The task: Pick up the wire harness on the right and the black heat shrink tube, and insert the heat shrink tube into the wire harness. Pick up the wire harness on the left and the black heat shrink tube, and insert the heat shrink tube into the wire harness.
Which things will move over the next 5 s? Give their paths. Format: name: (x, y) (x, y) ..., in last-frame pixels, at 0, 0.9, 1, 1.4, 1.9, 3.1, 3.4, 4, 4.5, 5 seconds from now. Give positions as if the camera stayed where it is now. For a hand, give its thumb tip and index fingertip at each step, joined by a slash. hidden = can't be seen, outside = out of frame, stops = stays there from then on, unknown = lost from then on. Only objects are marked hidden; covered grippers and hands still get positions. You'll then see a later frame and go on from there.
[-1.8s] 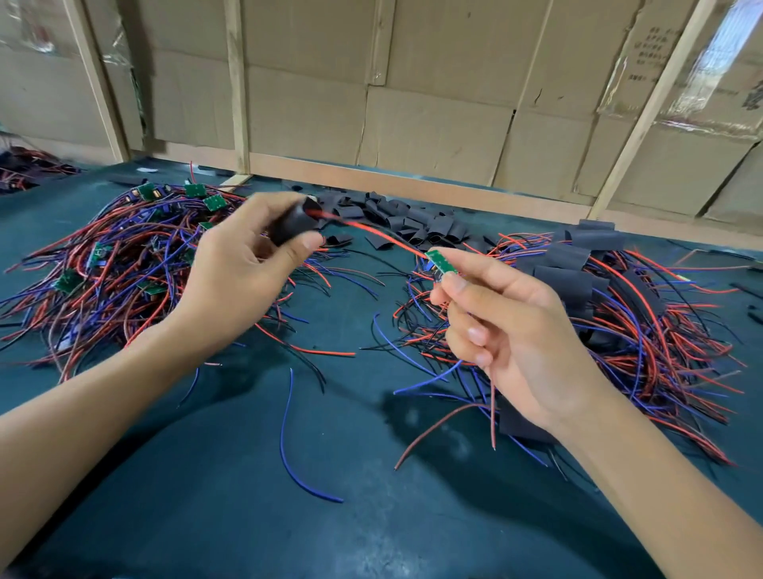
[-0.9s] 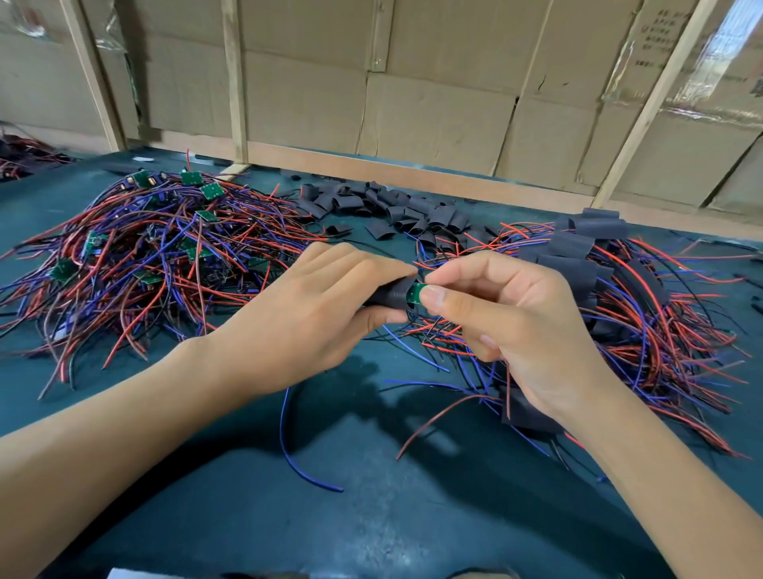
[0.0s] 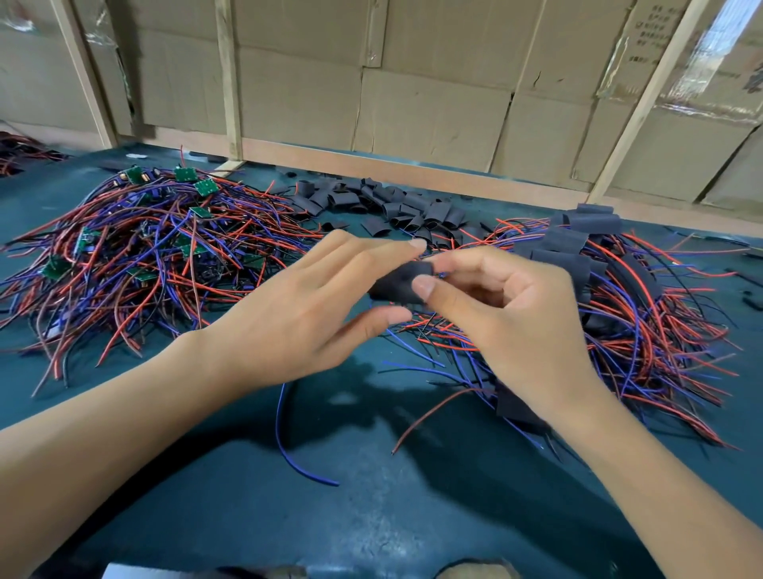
black heat shrink tube: (401, 283) (578, 241) stops
wire harness with green circuit board: hidden hidden (295, 277) (400, 311) (448, 290) (384, 347) (360, 348) (419, 283) (440, 268) (417, 301)
left hand: (401, 303)/(407, 237) (295, 270)/(298, 279) (316, 267)/(317, 276) (391, 301)/(389, 295) (378, 322)/(377, 255) (369, 332)/(361, 357) (333, 221)/(347, 283) (356, 305)/(358, 325) (356, 267)/(352, 278) (410, 210)/(391, 246)
right hand: (421, 285)/(425, 270) (580, 212)/(573, 197) (529, 229)/(516, 219) (397, 328)/(399, 316) (480, 250)/(472, 276) (388, 356)/(383, 318) (367, 365)/(369, 329) (417, 296)/(421, 296) (431, 276)/(419, 288) (390, 298)/(391, 280)

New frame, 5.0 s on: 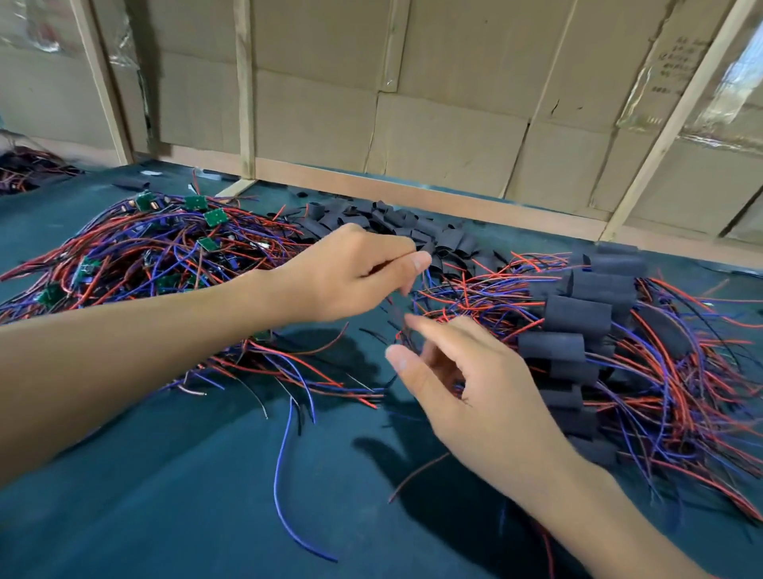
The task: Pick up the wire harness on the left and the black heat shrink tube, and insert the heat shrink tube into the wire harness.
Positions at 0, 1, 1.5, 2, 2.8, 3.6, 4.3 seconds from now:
wire harness with green circuit board: (427, 346) (453, 359) (457, 366) (499, 355) (475, 376) (433, 339) (426, 330)
black heat shrink tube: hidden (387, 252) (387, 252) (380, 295) (387, 293) (317, 254) (406, 328)
left hand: (423, 249)/(401, 284) (373, 258)/(350, 259) (355, 250)/(370, 249) (380, 313)/(385, 278) (385, 309)/(388, 269) (328, 251)/(332, 239) (397, 329)/(414, 296)
right hand: (398, 346)/(399, 322) (424, 331)/(411, 351) (421, 336)/(414, 358) (454, 315)/(442, 322) (445, 335)/(442, 363) (409, 357)/(424, 372) (440, 340)/(425, 335)

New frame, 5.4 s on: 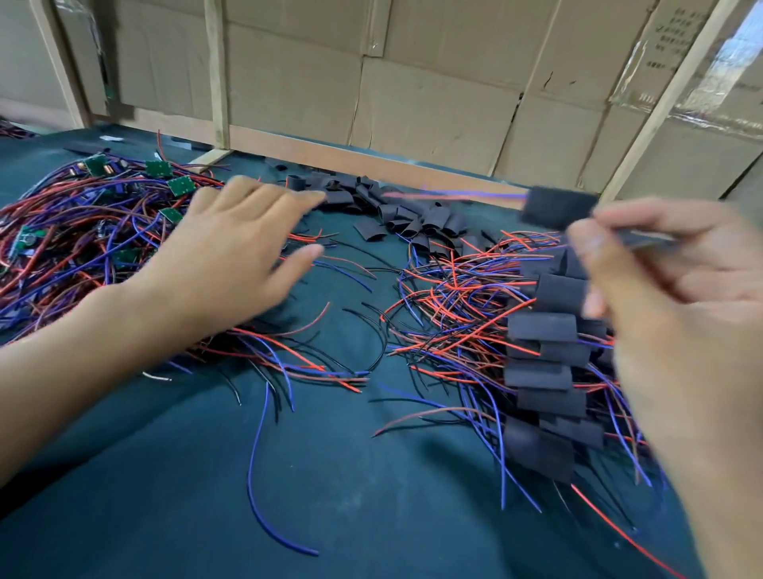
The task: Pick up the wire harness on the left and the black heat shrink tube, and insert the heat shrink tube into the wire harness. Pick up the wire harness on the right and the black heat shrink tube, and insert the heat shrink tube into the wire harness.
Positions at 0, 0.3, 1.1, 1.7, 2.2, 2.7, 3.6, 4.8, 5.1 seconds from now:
wire harness with green circuit board: (560, 209) (610, 241) (614, 245) hidden hidden hidden hidden hidden hidden
black heat shrink tube: (558, 208) (607, 240) (613, 243) stops
wire harness with green circuit board: hidden (241, 279) (326, 287) (402, 294) (432, 303) (463, 313) (460, 399) (475, 345) (460, 324)
black heat shrink tube: hidden hidden hidden hidden hidden (362, 229) (402, 307) (376, 259) (381, 288)
left hand: (317, 246)/(311, 193) (258, 264)/(253, 254) (365, 269)/(358, 269) (392, 309)/(400, 258) unknown
right hand: (603, 213)/(611, 210) (643, 240)/(637, 226) (417, 331)/(421, 309) (544, 247)/(524, 247) unknown

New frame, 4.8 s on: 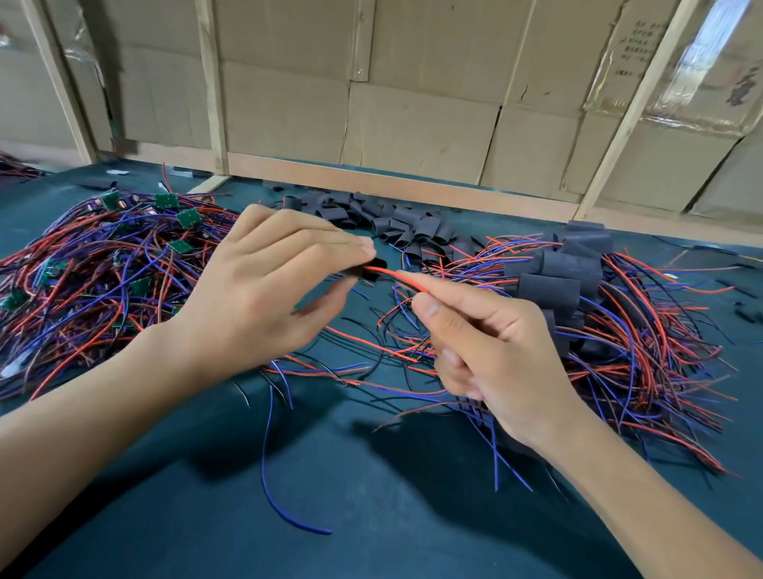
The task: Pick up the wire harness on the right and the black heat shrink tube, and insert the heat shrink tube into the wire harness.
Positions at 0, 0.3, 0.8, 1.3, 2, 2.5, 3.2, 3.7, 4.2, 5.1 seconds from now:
wire harness with green circuit board: (459, 340) (445, 322) (460, 332) (482, 334) (473, 378) (500, 379) (478, 369) (458, 285) (417, 292) (454, 215)
black heat shrink tube: (367, 269) (373, 294) (340, 320) (343, 322) (373, 280) (375, 277) (377, 306) (311, 232) (360, 272) (456, 214)
left hand: (348, 267)/(361, 249) (355, 277)/(374, 270) (350, 328)/(363, 253) (353, 341)/(362, 304) (384, 302)/(389, 250) (390, 303)/(388, 243) (389, 304)/(396, 292) (326, 229)/(322, 215) (364, 277)/(366, 237) (456, 232)/(464, 185)
right hand: (418, 305)/(400, 271) (414, 333)/(385, 286) (432, 309)/(408, 281) (443, 290)/(424, 294) (462, 328)/(415, 310) (461, 277)/(439, 296) (419, 315)/(411, 337) (446, 300)/(439, 268) (430, 307)/(431, 301) (518, 251)/(511, 234)

